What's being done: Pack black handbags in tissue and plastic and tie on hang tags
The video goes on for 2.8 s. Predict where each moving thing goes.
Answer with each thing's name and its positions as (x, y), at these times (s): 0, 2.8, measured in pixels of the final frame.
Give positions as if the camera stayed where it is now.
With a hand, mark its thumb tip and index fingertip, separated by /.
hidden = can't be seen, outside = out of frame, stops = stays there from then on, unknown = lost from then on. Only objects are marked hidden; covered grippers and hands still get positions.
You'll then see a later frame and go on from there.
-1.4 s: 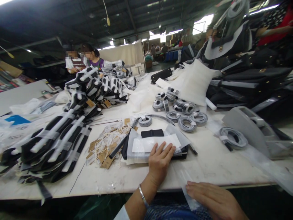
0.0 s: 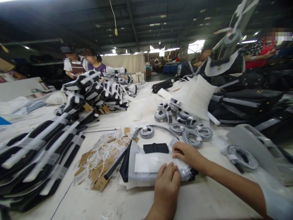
left hand: (177, 174)/(181, 174) (179, 178)/(182, 166)
right hand: (174, 155)/(175, 153) outside

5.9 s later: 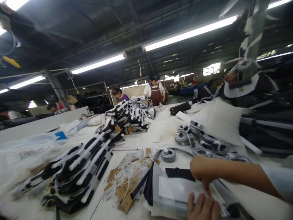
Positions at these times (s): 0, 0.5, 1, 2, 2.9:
right hand: (206, 192)/(207, 183) (201, 178)/(198, 174) (198, 182)/(197, 176) (189, 175)/(192, 174) (196, 182)/(189, 174)

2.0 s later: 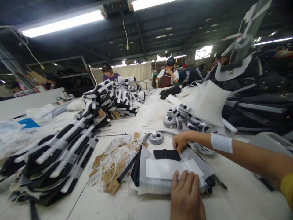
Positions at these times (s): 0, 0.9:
right hand: (175, 155)/(178, 153) (181, 160)/(175, 154)

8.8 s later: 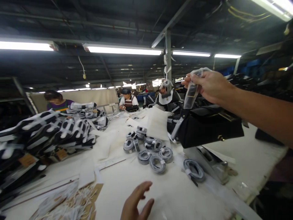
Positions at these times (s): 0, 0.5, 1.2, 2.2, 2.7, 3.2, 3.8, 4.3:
black handbag with gold clasp: (211, 127) (154, 193) (154, 191) (155, 190) (157, 190) (151, 214) (150, 218) (145, 210)
left hand: (150, 201)/(151, 184) (130, 219)/(117, 182) outside/(149, 208) (147, 219)/(149, 218) (130, 204)/(119, 179) (112, 201)/(108, 187) outside outside/(125, 219)
right hand: (194, 75)/(188, 78) (136, 157)/(129, 159) (161, 205)/(151, 201) (163, 201)/(156, 202) (176, 179)/(177, 160) (165, 173)/(164, 165) (166, 183)/(158, 176) (155, 165)/(141, 161)

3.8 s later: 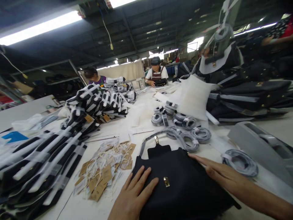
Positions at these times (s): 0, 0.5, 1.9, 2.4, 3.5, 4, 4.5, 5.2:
black handbag with gold clasp: (179, 185) (173, 176) (176, 170) (173, 169) hidden hidden (176, 168) (172, 166)
white tissue sheet: hidden hidden hidden hidden (194, 93) (193, 96) (180, 113) (173, 164)
left hand: (155, 212)/(158, 179) (143, 189)/(156, 177) (156, 190)/(167, 180) (173, 205)/(177, 180) unknown
right hand: (202, 163)/(191, 154) (185, 142)/(170, 136) (197, 190)/(178, 182) (187, 204)/(174, 177) (184, 95)/(190, 92) (191, 94)/(193, 95) (185, 127)/(180, 128) (187, 194)/(167, 184)

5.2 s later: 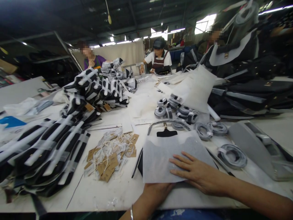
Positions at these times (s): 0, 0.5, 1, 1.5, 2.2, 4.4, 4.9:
black handbag with gold clasp: (175, 158) (175, 159) (176, 159) (176, 159) (175, 159) (168, 142) (171, 150)
white tissue sheet: (176, 156) (177, 157) (177, 156) (177, 157) (178, 158) (171, 146) (172, 153)
left hand: (173, 183)/(177, 172) (169, 196)/(175, 187) (171, 165)/(173, 153) (171, 166)/(173, 153) (172, 166)/(173, 154) (163, 145)/(161, 147) (163, 145)/(162, 142)
right hand: (187, 181)/(171, 173) (186, 180)/(172, 171) (187, 174)/(175, 157) (183, 169)/(174, 164) (184, 170)/(174, 163) unknown

